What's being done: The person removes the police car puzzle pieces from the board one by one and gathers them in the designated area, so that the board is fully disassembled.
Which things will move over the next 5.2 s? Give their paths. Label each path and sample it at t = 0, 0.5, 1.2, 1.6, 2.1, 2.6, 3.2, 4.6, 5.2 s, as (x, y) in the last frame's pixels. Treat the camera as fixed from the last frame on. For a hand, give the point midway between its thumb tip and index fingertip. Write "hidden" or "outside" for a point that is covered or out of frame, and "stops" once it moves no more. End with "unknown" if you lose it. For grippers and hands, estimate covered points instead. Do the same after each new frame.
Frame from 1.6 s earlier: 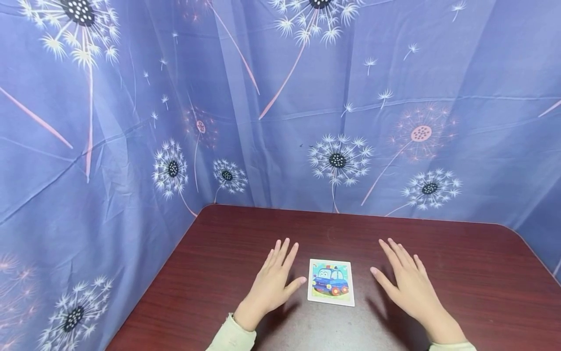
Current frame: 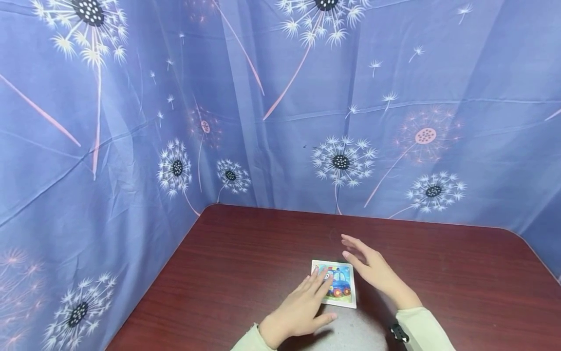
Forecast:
turquoise corner puzzle piece: (321, 268) (321, 268) (321, 269) (322, 270) (322, 271) (322, 270) (321, 269) (338, 258) (363, 257)
left hand: (338, 295) (342, 308) (341, 311) stops
right hand: (345, 245) (330, 256) (325, 267) (324, 271) (324, 272) (325, 272) (326, 268) (342, 255) (366, 254)

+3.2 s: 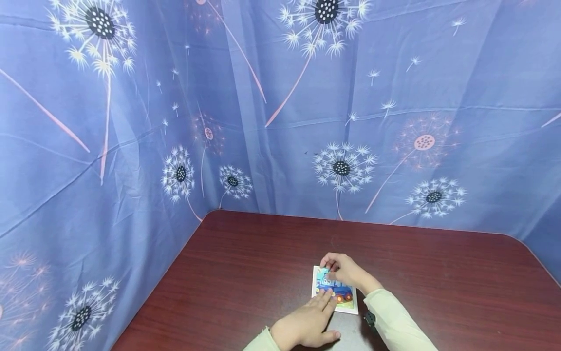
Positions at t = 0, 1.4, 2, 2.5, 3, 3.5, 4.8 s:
turquoise corner puzzle piece: (323, 274) (340, 263) (364, 262) (374, 267) (374, 268) (374, 268) hidden
right hand: (327, 273) (343, 259) (368, 259) (378, 264) (379, 266) (379, 267) (346, 264)

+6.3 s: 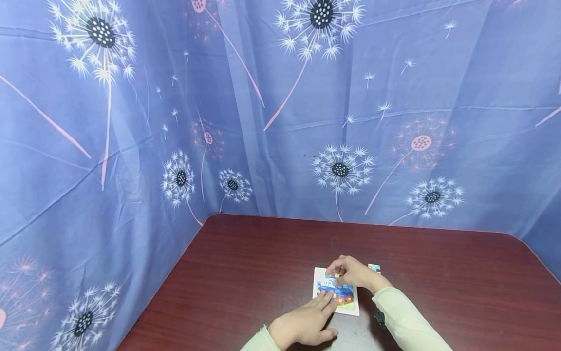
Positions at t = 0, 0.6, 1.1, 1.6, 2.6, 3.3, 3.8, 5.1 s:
puzzle piece with police siren: (334, 276) (333, 274) (334, 274) (340, 271) (379, 261) (391, 271) stops
right hand: (333, 281) (334, 277) (335, 275) (343, 270) (381, 259) (394, 270) (395, 270) (393, 261)

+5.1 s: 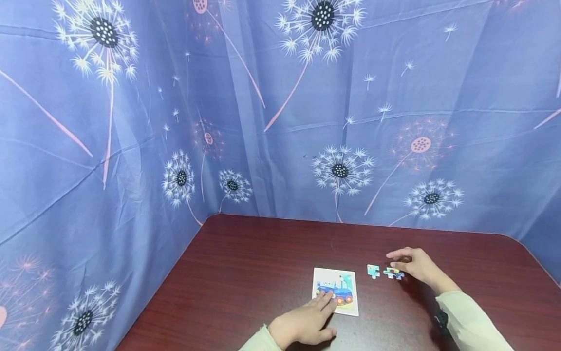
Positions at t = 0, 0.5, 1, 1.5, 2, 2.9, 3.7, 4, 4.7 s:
light blue corner puzzle piece: (346, 280) (346, 280) (346, 280) (346, 280) (346, 281) (346, 278) (348, 275) (356, 271) (383, 263)
right hand: (392, 261) (372, 258) (352, 265) (345, 280) (346, 284) (347, 278) (351, 272) (358, 267) (384, 257)

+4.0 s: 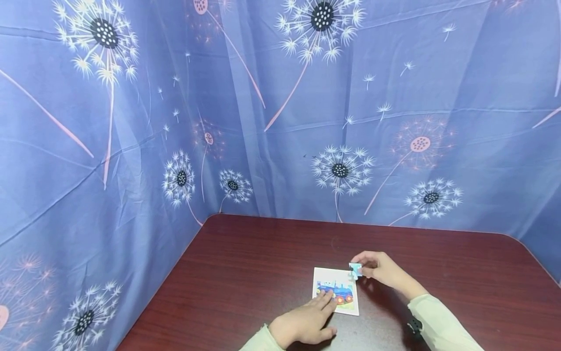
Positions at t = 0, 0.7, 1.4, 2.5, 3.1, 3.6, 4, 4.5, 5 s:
light blue corner puzzle piece: (356, 270) (383, 262) (412, 267) (416, 275) stops
right hand: (358, 266) (384, 257) (414, 264) (420, 272) (419, 272) (415, 266) (394, 262) (363, 259) (341, 267)

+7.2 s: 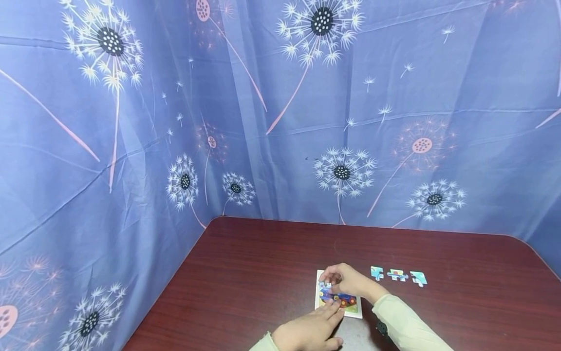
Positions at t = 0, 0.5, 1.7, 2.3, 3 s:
puzzle piece with dark blue car hood: (325, 290) (327, 286) (361, 273) (379, 286) (379, 290)
right hand: (328, 287) (328, 283) (361, 268) (383, 284) (384, 288)

